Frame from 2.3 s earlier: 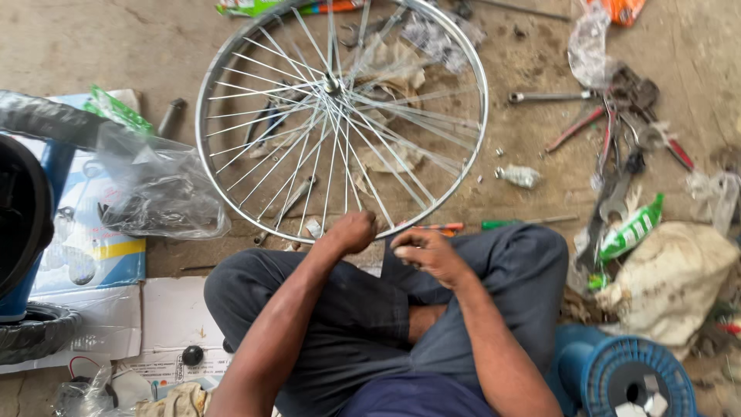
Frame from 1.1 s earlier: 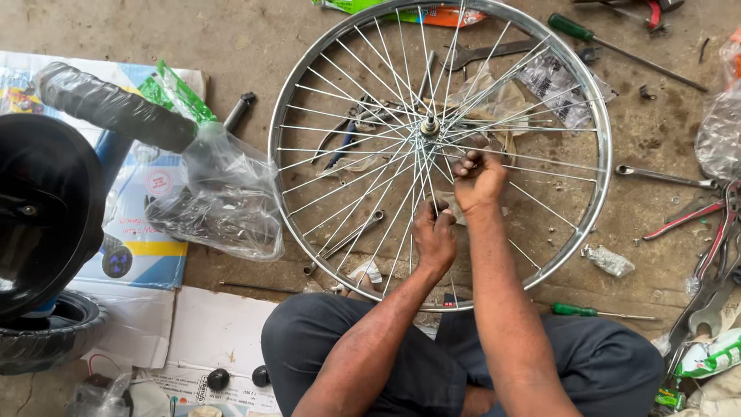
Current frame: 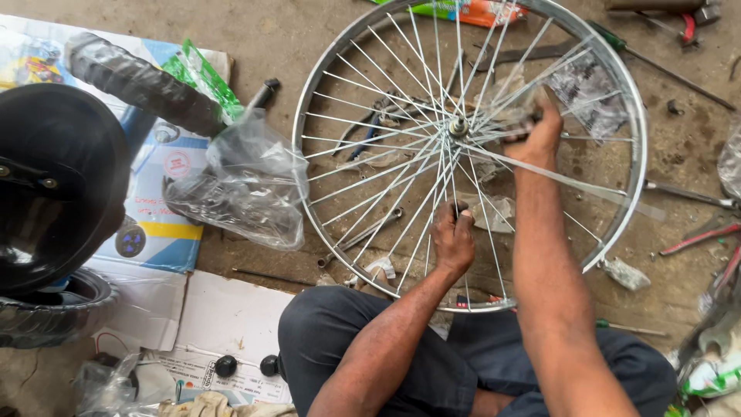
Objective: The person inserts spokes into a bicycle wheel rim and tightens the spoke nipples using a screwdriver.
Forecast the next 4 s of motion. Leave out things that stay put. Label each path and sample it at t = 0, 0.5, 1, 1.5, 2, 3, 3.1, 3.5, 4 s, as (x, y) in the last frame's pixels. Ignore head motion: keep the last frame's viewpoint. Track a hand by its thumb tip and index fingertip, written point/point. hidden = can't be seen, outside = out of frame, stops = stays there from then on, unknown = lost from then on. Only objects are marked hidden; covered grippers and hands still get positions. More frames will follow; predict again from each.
left hand: (466, 213)/(466, 210) (470, 213)/(470, 212) (471, 217)/(469, 212) (479, 198)/(480, 206) (468, 200)/(470, 211) (459, 199)/(463, 203) (460, 196)/(463, 198) (507, 205)/(507, 201) (498, 211)/(491, 209)
right hand: (543, 92)/(536, 106) (533, 117)/(529, 124) (548, 151)/(540, 156) (514, 208)/(516, 192) (532, 110)/(531, 123) (545, 196)/(532, 191) (548, 227)/(539, 222) (521, 273)/(521, 263) (511, 292)/(510, 274)

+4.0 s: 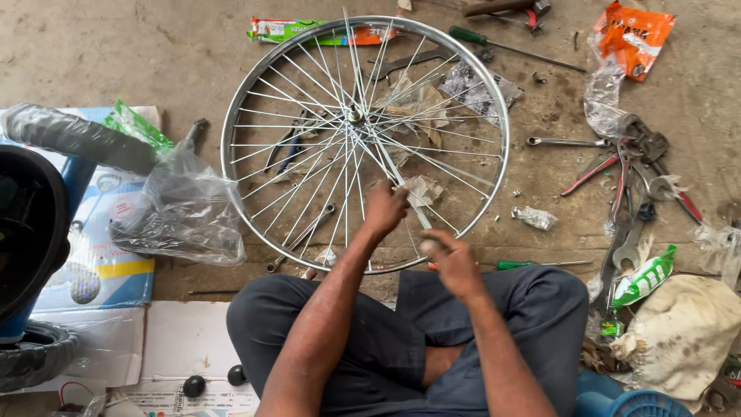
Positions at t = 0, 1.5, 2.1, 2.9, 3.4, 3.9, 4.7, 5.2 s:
left hand: (405, 189)/(403, 191) (422, 237)/(412, 244) (422, 240)/(414, 236) (421, 238)/(414, 235) (422, 238)/(416, 236) (423, 237)/(415, 235) (412, 244)/(412, 241) (423, 243)/(414, 246)
right hand: (427, 248)/(424, 235) (431, 265)/(426, 261) (421, 263)/(427, 261) (431, 258)/(435, 258) (429, 263)/(429, 259) (422, 261)/(429, 259) (424, 256)/(427, 255) (430, 255)/(431, 250)

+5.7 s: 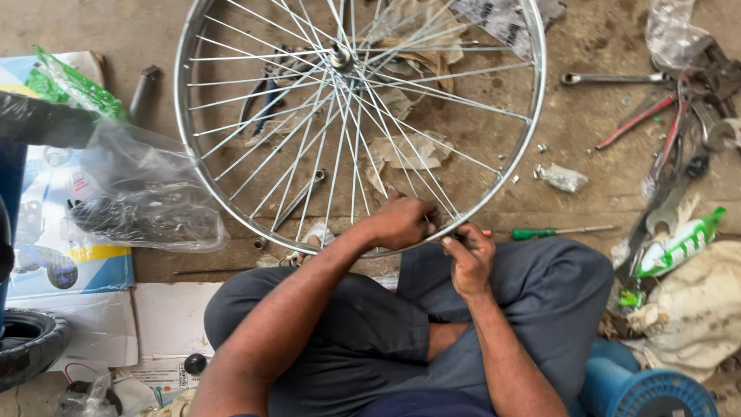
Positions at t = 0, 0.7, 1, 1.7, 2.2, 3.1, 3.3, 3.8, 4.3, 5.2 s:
silver spoked bicycle wheel: (350, 70) (350, 75) (350, 77) (342, 78) (338, 85) (324, 77) (320, 84) (331, 78) stops
left hand: (434, 230)/(430, 228) (431, 228)/(426, 229) (433, 215)/(422, 219) (412, 219)/(407, 197) (415, 214)/(413, 209) (413, 207)/(413, 200) (426, 220)/(421, 210) (420, 214)/(420, 221) (423, 212)/(424, 221) (432, 216)/(425, 218)
right hand: (447, 239)/(447, 233) (441, 244)/(440, 241) (440, 244)/(438, 241) (420, 246)/(417, 246) (423, 242)/(418, 242) (453, 237)/(445, 230) (455, 234)/(451, 226) (441, 236)/(441, 227) (430, 233)/(436, 233) (430, 224)/(433, 227)

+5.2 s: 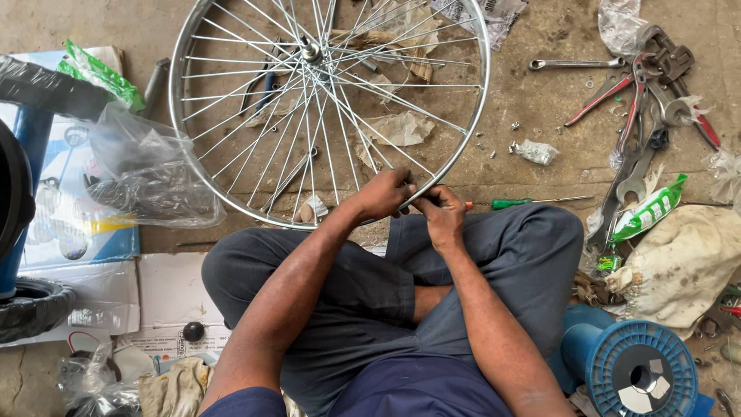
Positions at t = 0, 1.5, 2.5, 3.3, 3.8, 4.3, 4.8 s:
silver spoked bicycle wheel: (318, 65) (324, 60) (322, 69) (318, 74) (300, 68) (308, 75) (309, 75)
left hand: (415, 185)/(410, 189) (417, 182)/(406, 188) (404, 194)/(390, 203) (349, 135)/(348, 139) (334, 127)/(335, 128) (332, 127)/(342, 135) (335, 126)/(337, 130)
right hand: (415, 196)/(418, 198) (422, 202)/(420, 200) (409, 215)/(406, 211) (347, 107)/(356, 91) (408, 84)/(407, 65) (372, 96)/(376, 99) (369, 65)/(375, 71)

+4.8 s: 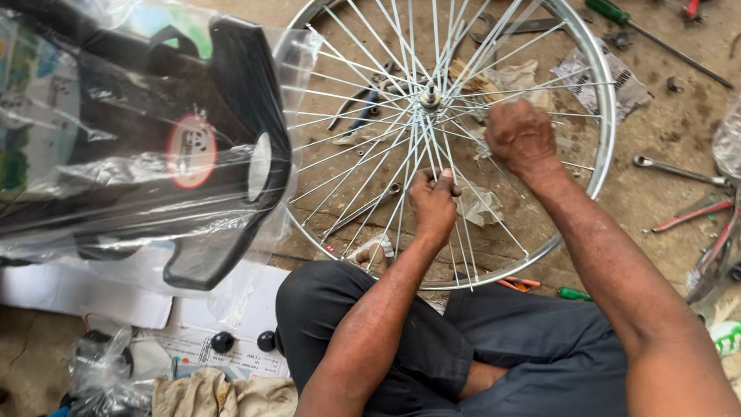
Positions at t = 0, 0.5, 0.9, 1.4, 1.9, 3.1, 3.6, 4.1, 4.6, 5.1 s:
silver spoked bicycle wheel: (433, 109) (424, 106) (434, 102) (442, 110) (449, 98) (434, 106) (441, 107) (454, 105) (439, 105) (443, 103)
left hand: (448, 172)/(447, 175) (443, 168)/(442, 172) (475, 175)/(475, 177) (458, 179)/(452, 174) (446, 240)/(431, 234) (503, 241)/(491, 243) (507, 244)/(494, 242) (509, 243)/(500, 235) (516, 254)/(491, 256) (510, 252)/(491, 252)
right hand: (498, 116)/(502, 124) (461, 146)/(460, 145) (481, 178)/(469, 176) (542, 206)/(501, 210) (562, 282)/(557, 269) (503, 271)/(510, 268) (505, 266)/(516, 264) (515, 269)/(524, 268) (512, 265)/(515, 260) (511, 269)/(515, 266)

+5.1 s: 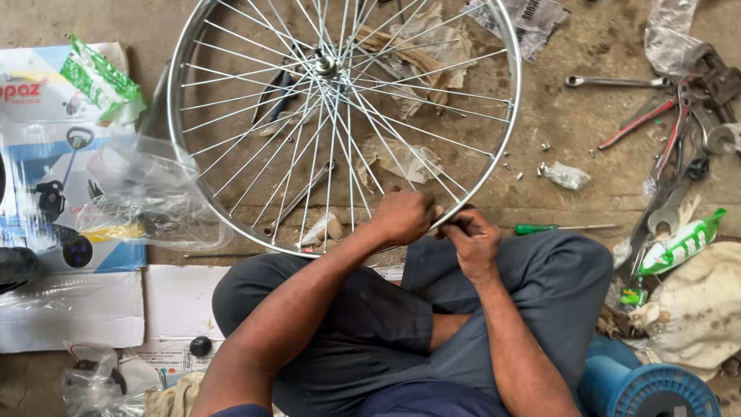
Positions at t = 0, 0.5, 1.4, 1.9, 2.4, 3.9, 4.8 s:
silver spoked bicycle wheel: (335, 76) (339, 80) (343, 87) (341, 86) (354, 78) (335, 82) (339, 77)
left hand: (440, 208)/(426, 214) (441, 204)/(431, 208) (424, 197)/(416, 202) (433, 210)/(421, 215) (412, 214)/(410, 200) (428, 208)/(430, 219) (434, 209)/(430, 209)
right hand: (446, 225)/(449, 221) (443, 227)/(445, 222) (441, 225)/(445, 224) (441, 224)/(444, 222) (518, 172)/(528, 168) (440, 219)/(449, 217) (441, 228)/(443, 223)

